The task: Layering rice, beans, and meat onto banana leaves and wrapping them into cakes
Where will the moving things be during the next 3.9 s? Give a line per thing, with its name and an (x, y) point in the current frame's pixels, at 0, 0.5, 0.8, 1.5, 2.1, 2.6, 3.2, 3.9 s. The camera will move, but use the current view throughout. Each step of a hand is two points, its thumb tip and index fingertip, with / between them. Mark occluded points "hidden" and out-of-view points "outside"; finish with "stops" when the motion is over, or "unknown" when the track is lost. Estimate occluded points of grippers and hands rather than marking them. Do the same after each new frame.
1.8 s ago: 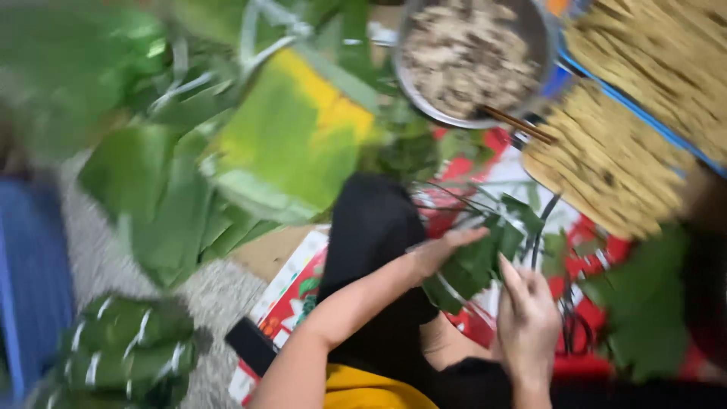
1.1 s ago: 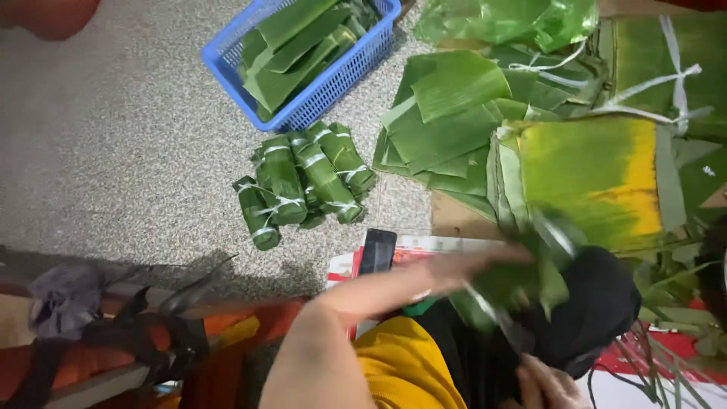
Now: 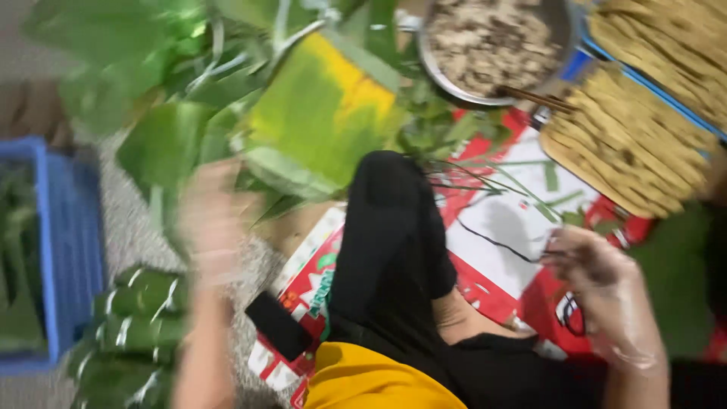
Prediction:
black string: (498, 242) (524, 257) (509, 256) (514, 271) (511, 218) stops
left hand: (226, 214)/(227, 186) (521, 209)/(522, 210) (479, 224)/(474, 230) (485, 198)/(492, 190) (416, 152)/(416, 148) (357, 150)/(356, 147) (364, 154)/(359, 148) (377, 161)/(364, 139)
right hand: (567, 270)/(563, 235) (588, 265)/(578, 239) (565, 299)/(568, 293) (589, 290)/(606, 266) (545, 288)/(547, 279) (417, 136)/(415, 132) (392, 91)/(401, 101) (383, 87)/(384, 92)

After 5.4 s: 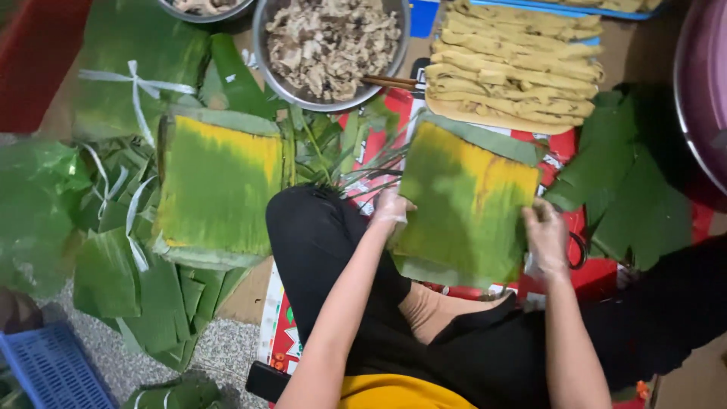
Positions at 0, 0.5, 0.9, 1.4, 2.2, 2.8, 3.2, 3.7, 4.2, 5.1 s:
left hand: (424, 211)/(407, 203) (416, 211)/(408, 196) (415, 208)/(405, 191) (419, 209)/(409, 193) (410, 212)/(400, 193) (461, 228)/(467, 193) (457, 228)/(463, 196) (458, 228)/(462, 198) (442, 220)/(447, 205) (454, 233)/(462, 202)
right hand: (519, 214)/(527, 205) (520, 253)/(521, 235) (507, 270)/(510, 248) (535, 246)/(537, 241) (602, 218)/(619, 203) outside outside outside outside outside

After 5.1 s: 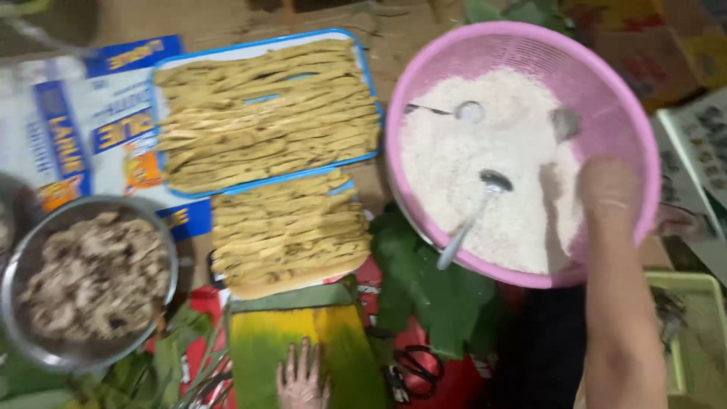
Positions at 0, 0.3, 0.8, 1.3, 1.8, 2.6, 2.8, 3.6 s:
long-handled metal ladle: (574, 139) (613, 188) (592, 223) (593, 221) (587, 218) (506, 268) (483, 281) (339, 375)
left hand: (331, 374)/(319, 344) (334, 368)/(322, 339) (340, 365)/(327, 338) (340, 364)/(328, 334) (339, 364)/(326, 335) (310, 392)/(307, 374) (310, 382)/(309, 364) (307, 355)/(307, 331)
right hand: (602, 167)/(604, 179) (657, 246)/(653, 247) (647, 277)/(634, 260) (631, 204)/(630, 214) (622, 231)/(608, 232) unknown

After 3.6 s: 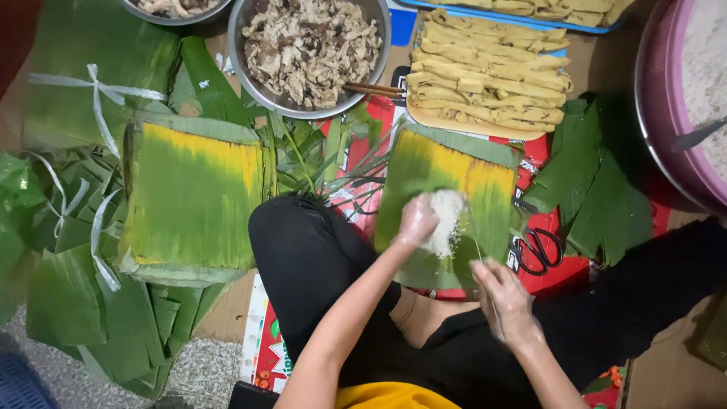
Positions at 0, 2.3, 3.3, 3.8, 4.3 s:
long-handled metal ladle: (475, 241) (686, 248) (486, 225) (493, 294) (500, 212)
left hand: (428, 216)/(433, 196) (433, 248)/(435, 235) (438, 197)/(445, 181) (421, 188)/(427, 179) (421, 191)/(429, 180)
right hand: (477, 277)/(474, 260) outside/(717, 300) (483, 268)/(475, 256) (519, 324)/(508, 317) (516, 232)/(512, 230)

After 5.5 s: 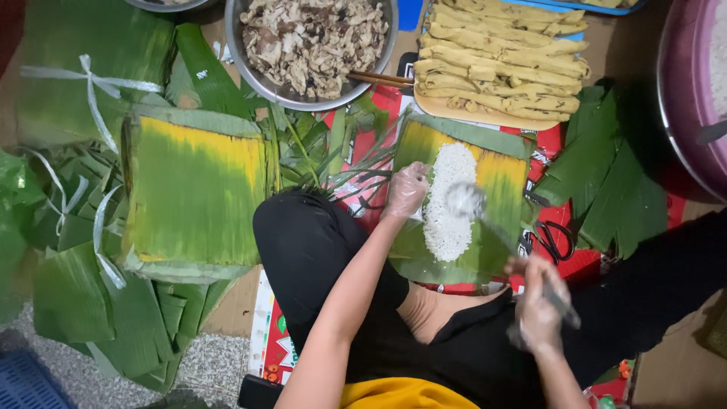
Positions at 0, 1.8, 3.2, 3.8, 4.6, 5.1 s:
long-handled metal ladle: (500, 239) outside outside outside hidden hidden
long yellow bean paste strip: hidden hidden (513, 84) (537, 72) (540, 71) (524, 147)
left hand: (418, 183)/(426, 170) (444, 217)/(447, 204) (481, 134)/(492, 124) (512, 79)/(517, 81) (511, 76)/(521, 73) (530, 139)/(525, 103)
right hand: (526, 265)/(517, 264) (546, 235)/(562, 222) (553, 95)/(551, 78) (545, 100)/(545, 83) (558, 96)/(552, 77) (519, 174)/(538, 156)

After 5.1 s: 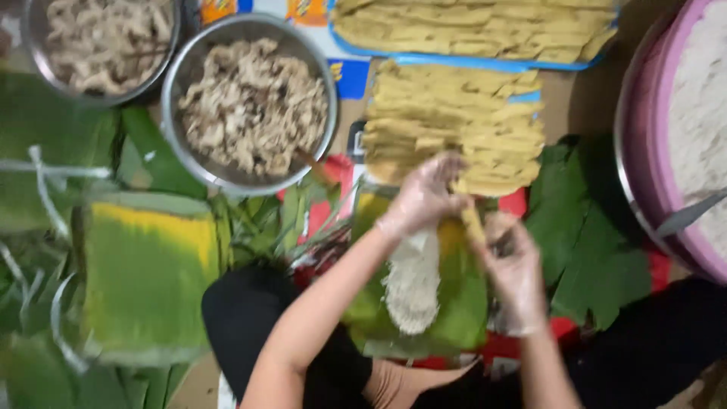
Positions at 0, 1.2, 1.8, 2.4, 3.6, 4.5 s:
long yellow bean paste strip: (469, 214) (417, 287) (414, 283) (415, 285) (415, 284) (409, 293)
short yellow bean paste piece: hidden hidden (427, 148) (414, 220) (413, 231) hidden
left hand: (474, 206)/(468, 167) (425, 256)/(423, 243) (414, 257)/(411, 232) (421, 259)/(414, 231) (418, 256)/(414, 229) (374, 220)/(376, 216)
right hand: (467, 242)/(486, 221) (410, 326)/(418, 309) (431, 163)/(428, 143) (413, 223)/(419, 211) (421, 240)/(419, 217) (319, 171)/(321, 168)

